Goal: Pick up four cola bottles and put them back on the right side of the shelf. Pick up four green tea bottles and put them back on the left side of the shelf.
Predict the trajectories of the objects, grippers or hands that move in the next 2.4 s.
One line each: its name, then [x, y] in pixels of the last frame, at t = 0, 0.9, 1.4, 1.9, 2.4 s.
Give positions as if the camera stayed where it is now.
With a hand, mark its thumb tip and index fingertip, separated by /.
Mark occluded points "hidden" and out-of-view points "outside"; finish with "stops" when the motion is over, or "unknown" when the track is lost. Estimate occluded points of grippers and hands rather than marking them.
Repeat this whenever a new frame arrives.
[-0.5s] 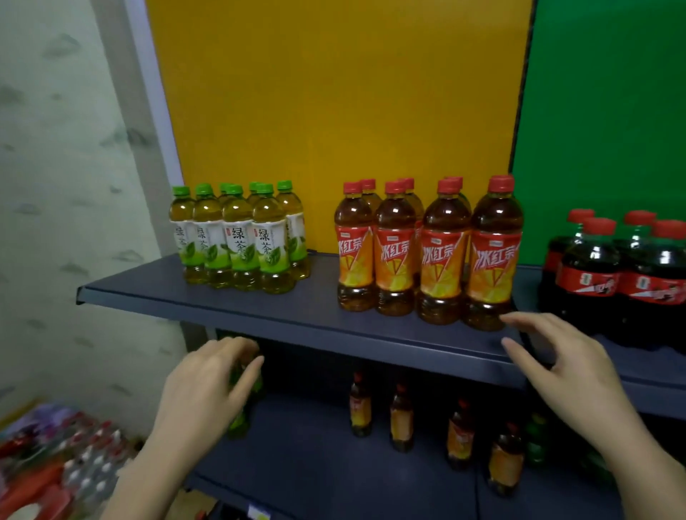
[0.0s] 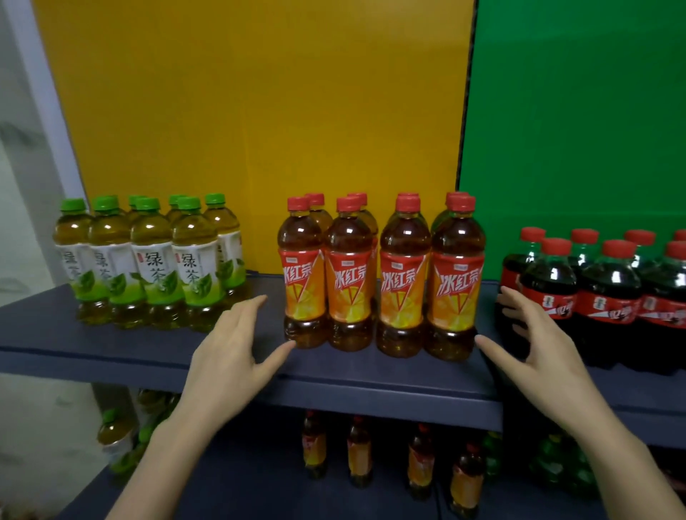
left hand: [297, 343]/[268, 291] [336, 308]/[324, 267] [322, 312]/[304, 274] [168, 316]/[160, 316] [68, 310]/[56, 295]
right hand: [472, 340]/[497, 284] [420, 302]/[450, 254] [454, 310]/[484, 276] [331, 333]/[329, 319] [207, 321]/[210, 302]

